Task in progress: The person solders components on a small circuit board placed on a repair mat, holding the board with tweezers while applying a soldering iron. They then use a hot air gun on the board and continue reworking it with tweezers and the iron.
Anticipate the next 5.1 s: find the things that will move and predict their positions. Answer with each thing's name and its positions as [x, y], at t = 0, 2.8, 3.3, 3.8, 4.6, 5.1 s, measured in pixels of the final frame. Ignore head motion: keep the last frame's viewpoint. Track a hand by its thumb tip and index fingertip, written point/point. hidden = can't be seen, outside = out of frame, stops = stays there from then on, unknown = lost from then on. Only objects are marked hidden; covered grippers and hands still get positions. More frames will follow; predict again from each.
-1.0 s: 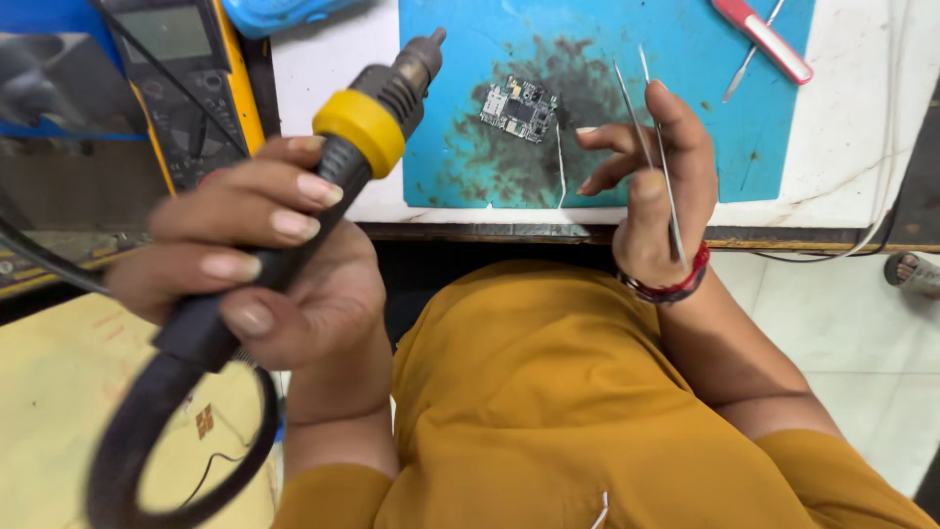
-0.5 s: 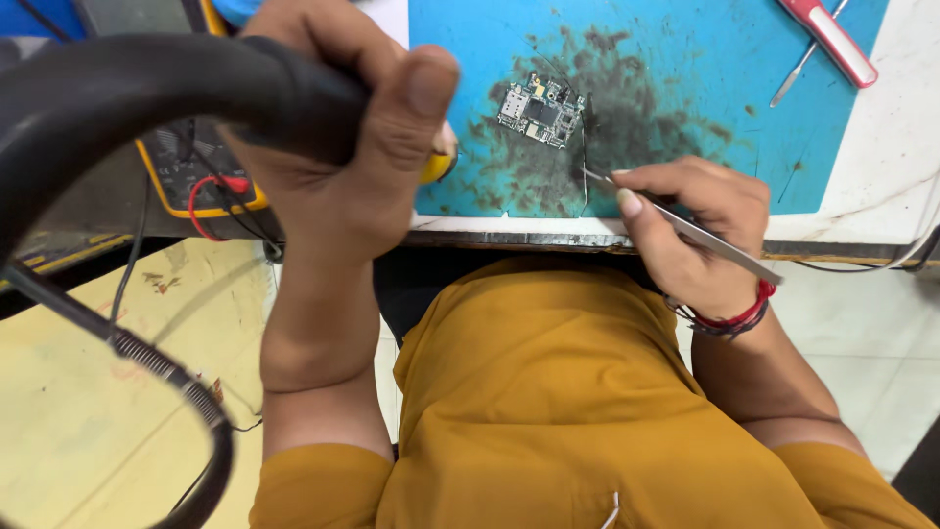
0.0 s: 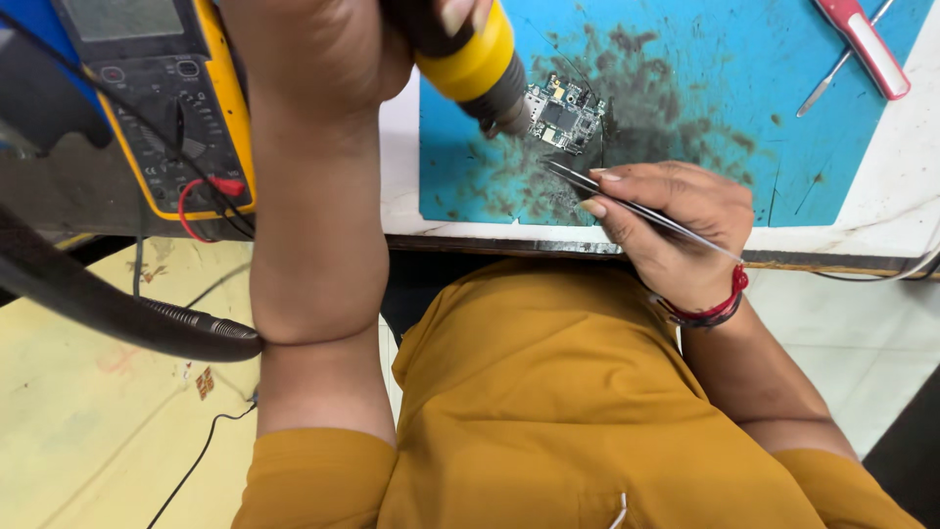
black hot air gun with yellow collar: [466, 56] hidden hidden [478, 61] [482, 87] [483, 86]
metal tweezers: [643, 212] [640, 171] [640, 172] [651, 170] [630, 188] [629, 189]
right hand: [594, 199]/[607, 178] [590, 159]/[605, 149] [589, 160]/[604, 150] [609, 163]/[627, 140] [599, 169]/[613, 163] [595, 172]/[607, 162]

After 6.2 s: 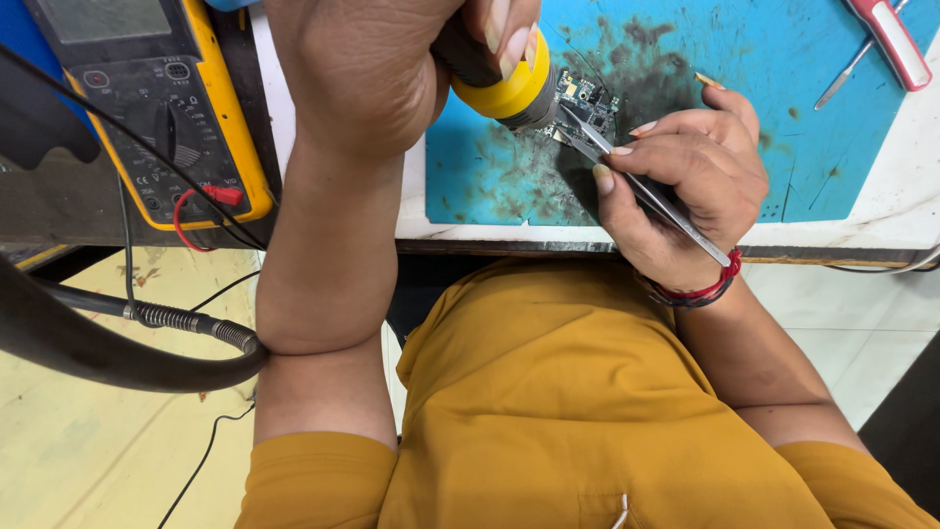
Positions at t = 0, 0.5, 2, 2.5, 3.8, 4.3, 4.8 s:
black hot air gun with yellow collar: [502, 85] [502, 85] [499, 82] [481, 76] stops
left hand: outside/[479, 21] outside/[481, 20] outside/[472, 16] outside/[413, 17] outside/[418, 11] outside/[414, 13] outside/[410, 12]

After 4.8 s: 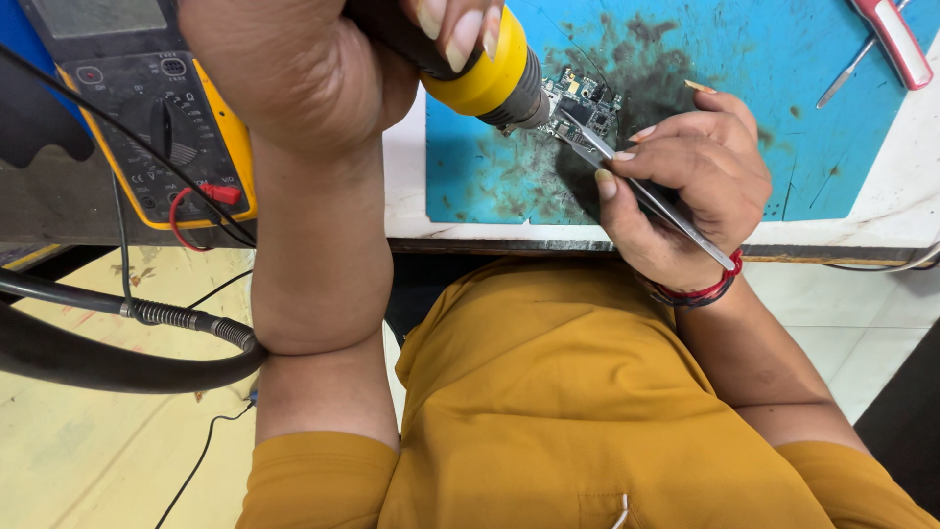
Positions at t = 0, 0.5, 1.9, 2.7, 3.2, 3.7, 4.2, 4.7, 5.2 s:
black hot air gun with yellow collar: [477, 73] [474, 73] [468, 67] [468, 70] [468, 72] [471, 71] [471, 71] [471, 70] [493, 86]
left hand: outside/[406, 7] outside/[401, 23] outside/[391, 18] outside/[401, 27] outside/[391, 30] outside/[409, 30] outside/[414, 20] outside/[400, 28] outside/[456, 28]

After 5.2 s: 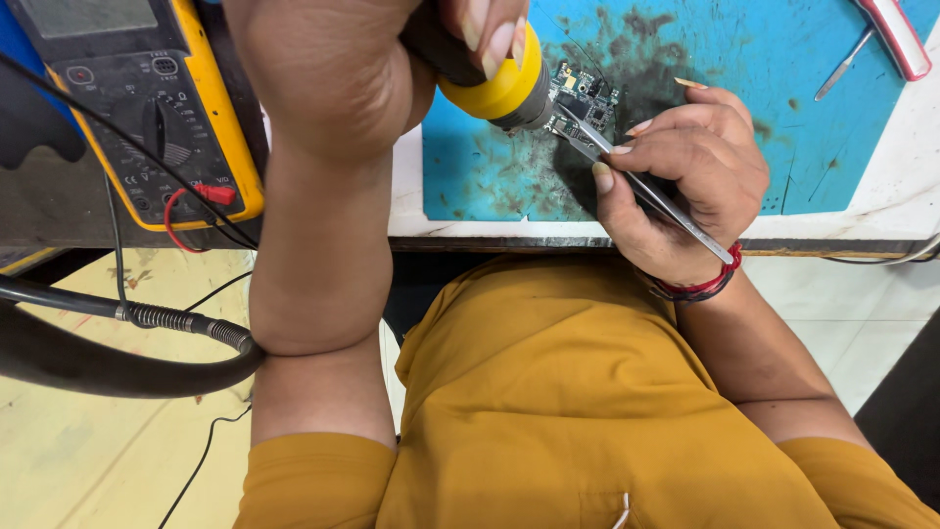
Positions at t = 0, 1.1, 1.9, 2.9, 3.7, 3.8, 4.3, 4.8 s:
black hot air gun with yellow collar: [492, 82] [499, 89] [497, 88] [495, 88] [493, 87] [493, 87] [490, 86] [465, 88]
left hand: outside/[454, 24] outside/[496, 9] outside/[485, 25] outside/[473, 28] outside/[473, 24] outside/[474, 20] outside/[460, 19] outside/[408, 19]

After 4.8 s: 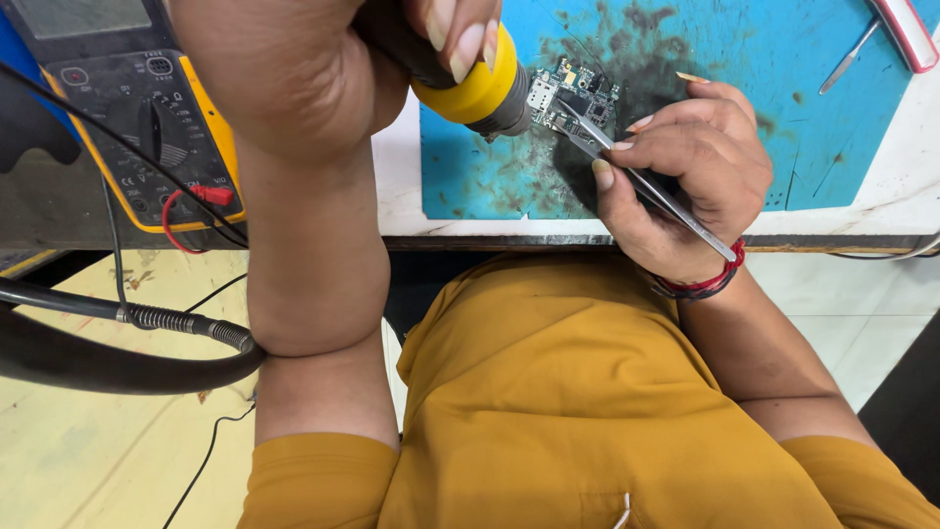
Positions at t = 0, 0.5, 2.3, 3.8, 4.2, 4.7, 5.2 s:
black hot air gun with yellow collar: [467, 84] [468, 86] [469, 81] [497, 79] [504, 88] stops
left hand: outside/[409, 14] outside/[424, 15] outside/[414, 14] outside/[456, 1] outside/[483, 35] outside/[500, 24] outside/[503, 10]

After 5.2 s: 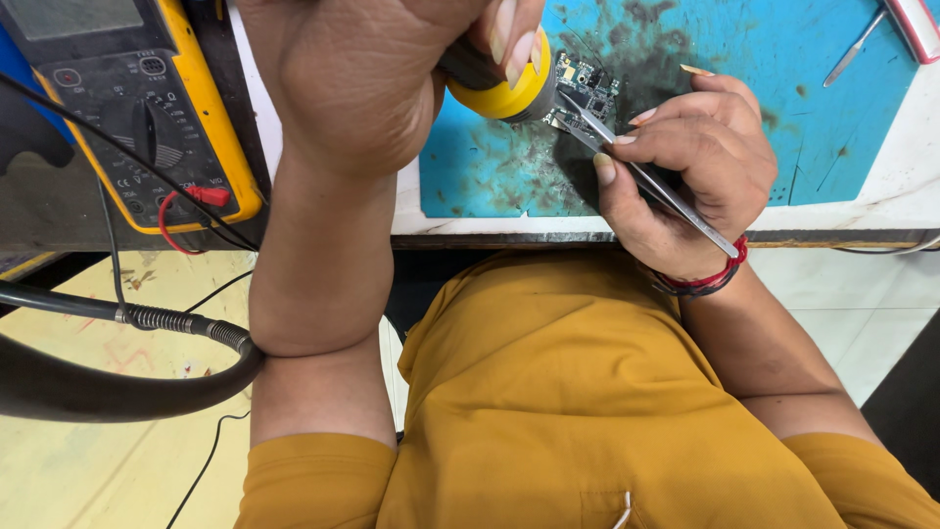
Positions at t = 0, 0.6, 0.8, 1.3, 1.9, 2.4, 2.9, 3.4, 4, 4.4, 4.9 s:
metal tweezers: [646, 176] [648, 178] [649, 176] [648, 176] [645, 175] [645, 175] [643, 175] [643, 175] [689, 180] [674, 182] [674, 186]
left hand: outside/[499, 7] outside/[485, 25] outside/[486, 17] outside/[476, 22] outside/[491, 38] outside/[491, 37] outside/[483, 34] outside/[484, 20] outside/[475, 27] outside/[510, 46] outside/[506, 48]
right hand: [604, 156]/[625, 152] [605, 155]/[626, 152] [609, 155]/[627, 151] [608, 155]/[626, 152] [606, 155]/[627, 151] [604, 155]/[625, 151] [604, 157]/[622, 150] [603, 157]/[622, 150] [659, 168]/[689, 155] [639, 170]/[675, 155] [639, 173]/[672, 159]

